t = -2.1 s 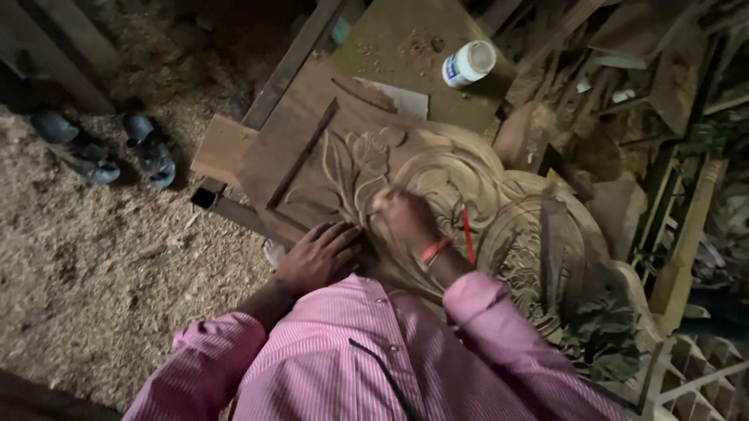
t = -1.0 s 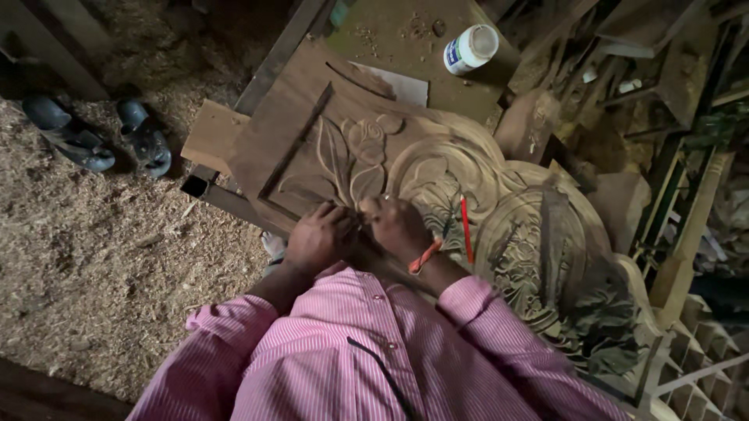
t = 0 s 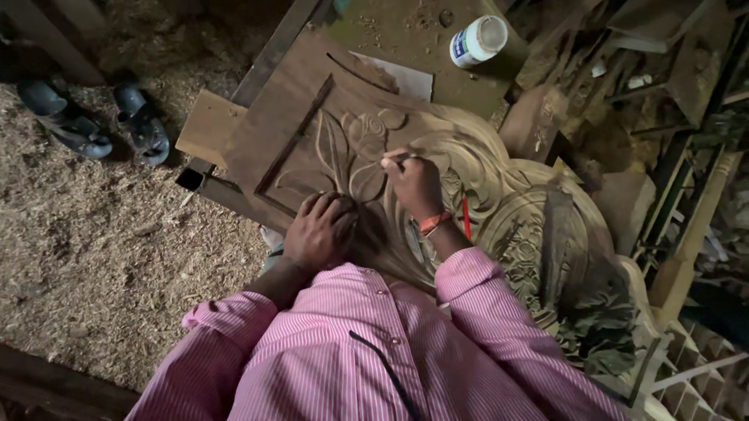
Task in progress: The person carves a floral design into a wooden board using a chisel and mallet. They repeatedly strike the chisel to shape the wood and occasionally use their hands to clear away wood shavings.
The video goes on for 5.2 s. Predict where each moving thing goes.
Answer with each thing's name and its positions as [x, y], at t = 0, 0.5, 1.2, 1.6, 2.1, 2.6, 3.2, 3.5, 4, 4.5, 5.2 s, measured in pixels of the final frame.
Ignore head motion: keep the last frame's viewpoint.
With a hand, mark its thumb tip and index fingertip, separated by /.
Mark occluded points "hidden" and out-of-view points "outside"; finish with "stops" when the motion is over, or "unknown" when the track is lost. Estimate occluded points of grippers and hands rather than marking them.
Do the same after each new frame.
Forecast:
small thin metal carving chisel: [396, 159] [378, 168] [389, 159] [390, 158] [366, 188] [366, 197] [351, 121] [357, 139] [354, 123] [355, 116] [368, 146]
left hand: [353, 232]/[357, 212] [355, 227]/[357, 209] [354, 230]/[356, 211] [355, 229]/[351, 215] [354, 229]/[351, 217] [353, 231]/[351, 215] [363, 212]/[348, 179] [357, 213]/[350, 188] stops
right hand: [385, 162]/[389, 161] [375, 172]/[377, 177] [377, 164]/[381, 170] [373, 167]/[379, 169] [365, 191]/[368, 183] [371, 201]/[362, 191] [362, 121]/[344, 113] [356, 143]/[349, 140] [356, 134]/[345, 130] [351, 120]/[347, 112] [362, 143]/[359, 138]

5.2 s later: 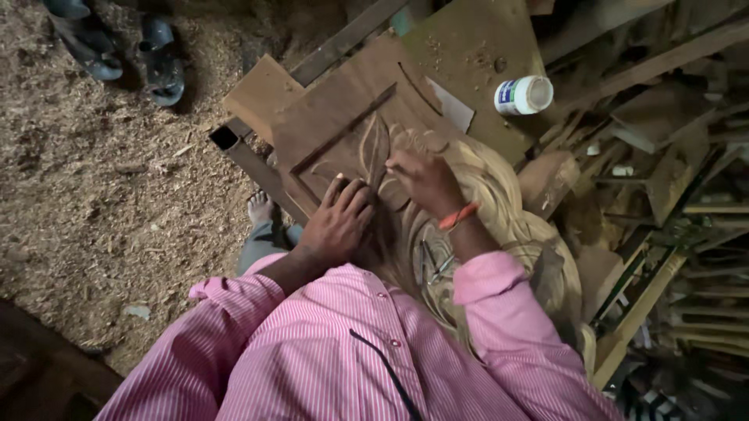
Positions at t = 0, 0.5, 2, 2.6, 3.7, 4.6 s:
small thin metal carving chisel: [397, 168] [387, 165] [384, 169] [381, 151] [374, 170] [425, 219]
right hand: [392, 164]/[391, 158] [385, 163]/[386, 158] [375, 160]/[374, 154] [374, 153]/[374, 149] [387, 173]/[374, 160] [426, 209]/[424, 208]

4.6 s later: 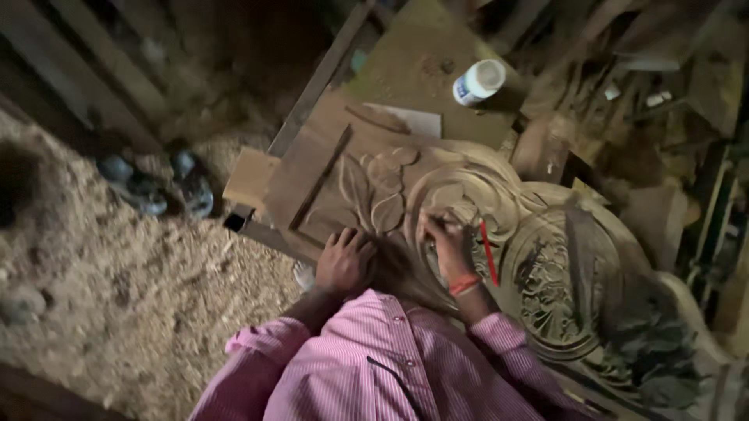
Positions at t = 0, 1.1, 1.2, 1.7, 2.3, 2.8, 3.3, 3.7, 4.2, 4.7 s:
small thin metal carving chisel: [428, 227] [350, 215] [348, 220] [360, 212] [354, 207] [359, 202] [362, 209] [353, 213] [348, 209] [362, 200]
left hand: [375, 262]/[373, 247] [357, 254]/[341, 230] stops
right hand: [425, 218]/[424, 218] [337, 216]/[333, 210] [335, 219]/[330, 213] [345, 210]/[340, 207] [343, 207]/[340, 203] [344, 202]/[343, 198] [347, 210]/[345, 205] [340, 216]/[336, 209] [334, 216]/[328, 208] [353, 206]/[348, 201]

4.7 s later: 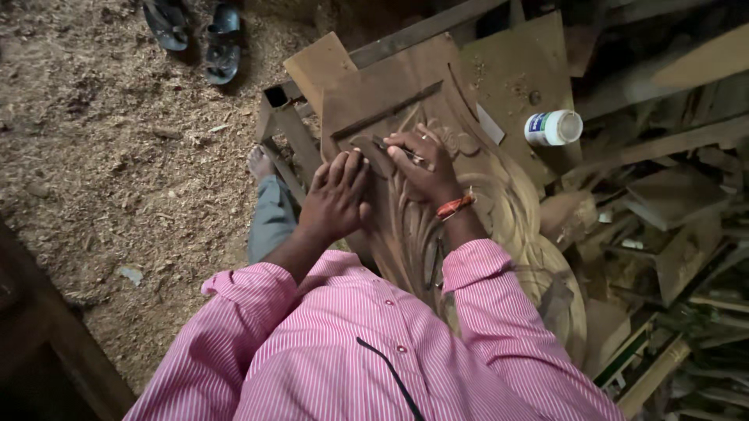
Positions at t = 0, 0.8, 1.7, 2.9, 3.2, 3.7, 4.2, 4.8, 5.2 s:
small thin metal carving chisel: [405, 153] [412, 186] [410, 189] [385, 188] [392, 191] [385, 173] [394, 188] [446, 192] [444, 227]
left hand: [367, 204]/[364, 161] [366, 200]/[361, 157] [368, 197]/[344, 150] [368, 196]/[342, 149] [368, 196]/[343, 149] [366, 194]/[341, 146] [367, 192]/[342, 144] [361, 198]/[346, 148] [368, 186]/[364, 176]
right hand: [393, 152]/[391, 144] [399, 177]/[403, 170] [399, 180]/[399, 174] [377, 179]/[369, 170] [383, 179]/[377, 174] [376, 162]/[369, 157] [384, 178]/[379, 170] [449, 187]/[446, 186] [436, 222]/[435, 217]

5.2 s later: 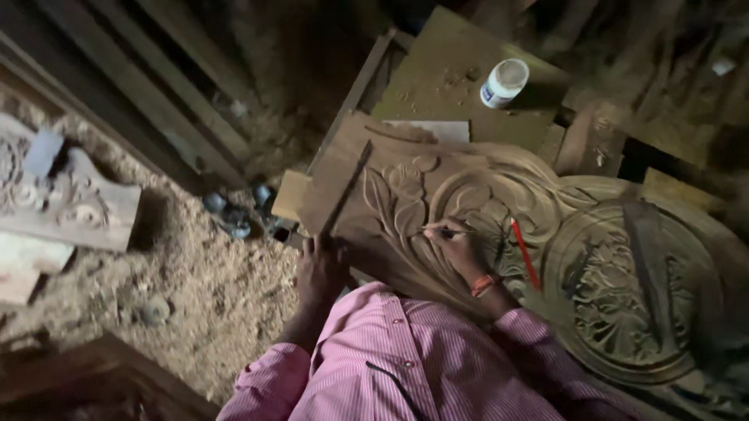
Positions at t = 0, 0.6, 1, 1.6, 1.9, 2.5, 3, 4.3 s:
small thin metal carving chisel: [438, 232] [386, 173] [374, 185] [375, 186] [379, 216] [378, 204] [396, 220] [388, 169]
left hand: [344, 251]/[338, 246] [348, 260]/[344, 243] [356, 243]/[348, 227] [350, 237]/[347, 226] [349, 238]/[343, 229] [348, 236]/[345, 225] [348, 238]/[343, 229] [338, 238]/[332, 233]
right hand: [426, 233]/[425, 229] [378, 176]/[377, 172] [374, 187]/[373, 186] [376, 184]/[372, 175] [381, 212]/[371, 205] [375, 212]/[370, 203] [391, 225]/[388, 216] [383, 175]/[381, 171]

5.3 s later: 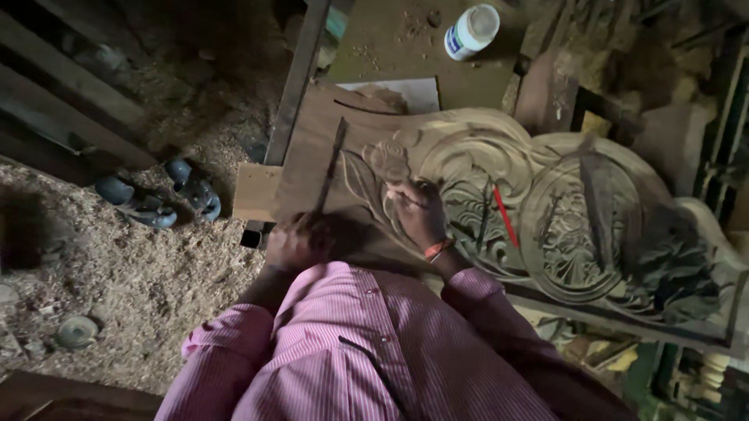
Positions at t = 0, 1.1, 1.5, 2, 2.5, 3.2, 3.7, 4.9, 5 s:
small thin metal carving chisel: [404, 196] [431, 144] [421, 133] [428, 130] [401, 145] [414, 144] [409, 172] [369, 159] [374, 167]
left hand: [332, 237]/[326, 224] [336, 237]/[324, 233] [334, 235]/[325, 230] [334, 235]/[326, 229] [335, 232]/[327, 226] [340, 229]/[335, 219] [336, 207]/[329, 198] [349, 174]/[356, 143] [353, 182]/[360, 154]
right hand: [388, 195]/[389, 191] [425, 141]/[430, 137] [417, 131]/[423, 141] [422, 128]/[424, 132] [398, 149]/[400, 142] [415, 151]/[415, 141] [403, 171]/[407, 167] [376, 166]/[371, 159] [378, 178]/[370, 168]

